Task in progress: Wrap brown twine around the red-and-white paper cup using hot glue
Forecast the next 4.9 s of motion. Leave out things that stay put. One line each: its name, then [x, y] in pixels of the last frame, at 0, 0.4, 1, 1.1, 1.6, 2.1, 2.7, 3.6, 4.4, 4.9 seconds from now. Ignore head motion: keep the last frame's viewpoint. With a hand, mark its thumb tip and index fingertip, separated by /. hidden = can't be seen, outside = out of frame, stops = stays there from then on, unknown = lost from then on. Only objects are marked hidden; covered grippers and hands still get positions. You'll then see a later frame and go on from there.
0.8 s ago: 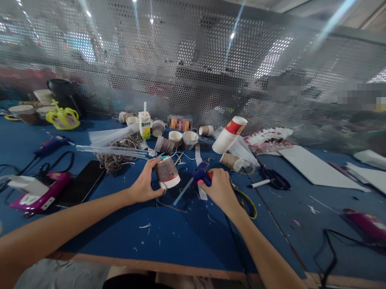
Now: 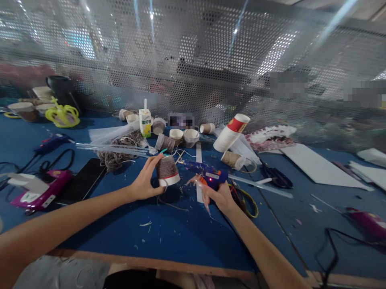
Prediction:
blue hot glue gun: [209, 174] [203, 187] [200, 189] [200, 189] [203, 186] [206, 182] [208, 175] [207, 185] [210, 182] [209, 176]
right hand: [198, 181]/[195, 184] [190, 190]/[193, 197] [192, 192]/[203, 199] [193, 192]/[203, 198] [195, 191]/[204, 196] [198, 186]/[204, 193] [199, 177]/[200, 183] [193, 187]/[194, 194] [198, 185]/[201, 191] [199, 181]/[199, 183]

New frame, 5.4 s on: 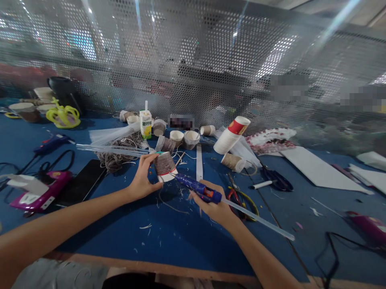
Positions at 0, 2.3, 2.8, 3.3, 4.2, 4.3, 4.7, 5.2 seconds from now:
blue hot glue gun: [201, 190] [213, 187] [212, 187] [201, 188] [214, 180] stops
left hand: [161, 180]/[160, 155] [161, 188]/[156, 159] [160, 188]/[157, 156] [160, 185]/[155, 155] [162, 183]/[163, 157] stops
right hand: [191, 190]/[194, 198] [196, 187]/[199, 204] [197, 192]/[202, 206] [194, 191]/[200, 198] [184, 206]/[177, 196] [181, 209]/[173, 199] [183, 200]/[178, 195] [190, 186]/[191, 185]

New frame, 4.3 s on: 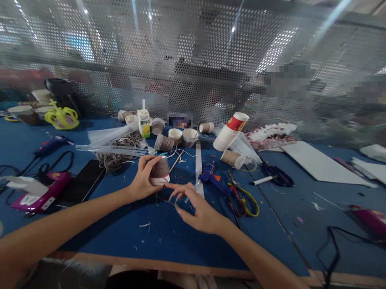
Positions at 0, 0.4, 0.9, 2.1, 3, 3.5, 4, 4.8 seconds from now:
left hand: [163, 181]/[162, 156] [163, 180]/[161, 155] [161, 181]/[158, 155] [163, 185]/[156, 157] [159, 190]/[156, 157] [156, 193]/[156, 156] [150, 191]/[154, 155] [149, 191]/[154, 155]
right hand: [181, 207]/[172, 197] [182, 197]/[178, 193] [189, 184]/[190, 183] [188, 190]/[190, 184] [189, 191]/[189, 183] [193, 186]/[195, 181] [191, 188]/[191, 188] [191, 190]/[192, 191]

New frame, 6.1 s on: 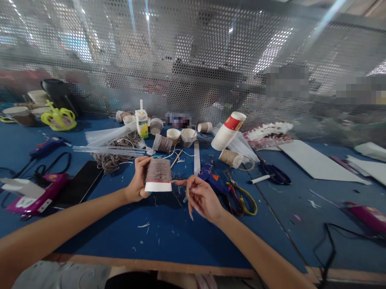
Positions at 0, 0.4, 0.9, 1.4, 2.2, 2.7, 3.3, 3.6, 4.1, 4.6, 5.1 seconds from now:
twine-wrapped paper cup: [159, 175] [159, 176] [167, 191] [169, 187] [171, 182] [162, 164] [165, 168] [165, 167] [165, 169] [166, 170] [168, 176]
left hand: [151, 195]/[153, 158] [150, 196]/[154, 160] [161, 212]/[164, 171] [168, 205]/[171, 169] [168, 201]/[167, 164] [162, 175]/[153, 154] [159, 180]/[158, 157] [159, 180]/[157, 157] [159, 180]/[159, 156] [160, 183]/[161, 158] [163, 190]/[162, 162]
right hand: [189, 189]/[189, 189] [185, 189]/[185, 188] [173, 208]/[183, 166] [180, 197]/[183, 165] [180, 192]/[188, 165] [182, 195]/[182, 173] [182, 198]/[179, 195] [188, 189]/[186, 187] [200, 179]/[194, 183] [194, 184]/[188, 189] [203, 172]/[204, 173]

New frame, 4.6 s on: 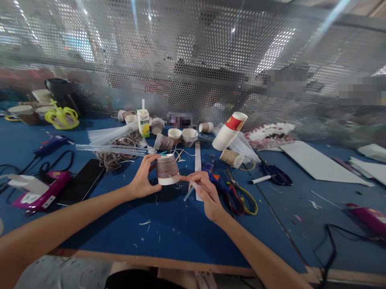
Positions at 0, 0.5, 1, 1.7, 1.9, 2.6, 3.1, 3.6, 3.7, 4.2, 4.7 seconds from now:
twine-wrapped paper cup: [168, 169] [169, 175] [175, 181] [167, 167] [167, 167] [165, 170] [165, 170] [166, 170] [166, 170] [166, 171] [162, 161]
left hand: [161, 182]/[162, 158] [165, 189]/[164, 161] [168, 198]/[172, 162] [164, 177]/[160, 154] [163, 176]/[161, 153] [159, 178]/[165, 159] [160, 178]/[166, 159] [159, 181]/[165, 159] [159, 181]/[164, 158] [160, 181]/[163, 159] [159, 170]/[153, 151]
right hand: [195, 183]/[189, 188] [204, 171]/[205, 173] [179, 196]/[187, 165] [182, 194]/[184, 171] [186, 190]/[187, 174] [179, 203]/[172, 190] [179, 198]/[173, 190] [183, 193]/[179, 191] [185, 191]/[181, 192] [200, 177]/[197, 182] [197, 187]/[194, 195]

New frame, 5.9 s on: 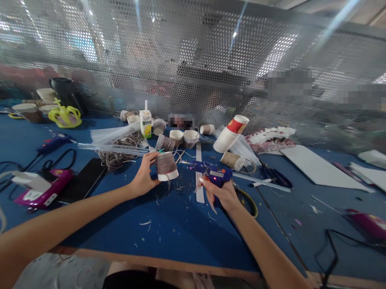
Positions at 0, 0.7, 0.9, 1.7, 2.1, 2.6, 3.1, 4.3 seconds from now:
blue hot glue gun: [212, 173] [200, 183] [200, 183] [208, 175] [202, 176] [199, 173] stops
right hand: [199, 178]/[202, 186] [188, 190]/[192, 197] [190, 192]/[194, 201] [198, 178]/[201, 182] [198, 180]/[209, 173] [191, 195]/[186, 187] [184, 199]/[179, 194] [192, 190]/[187, 192]

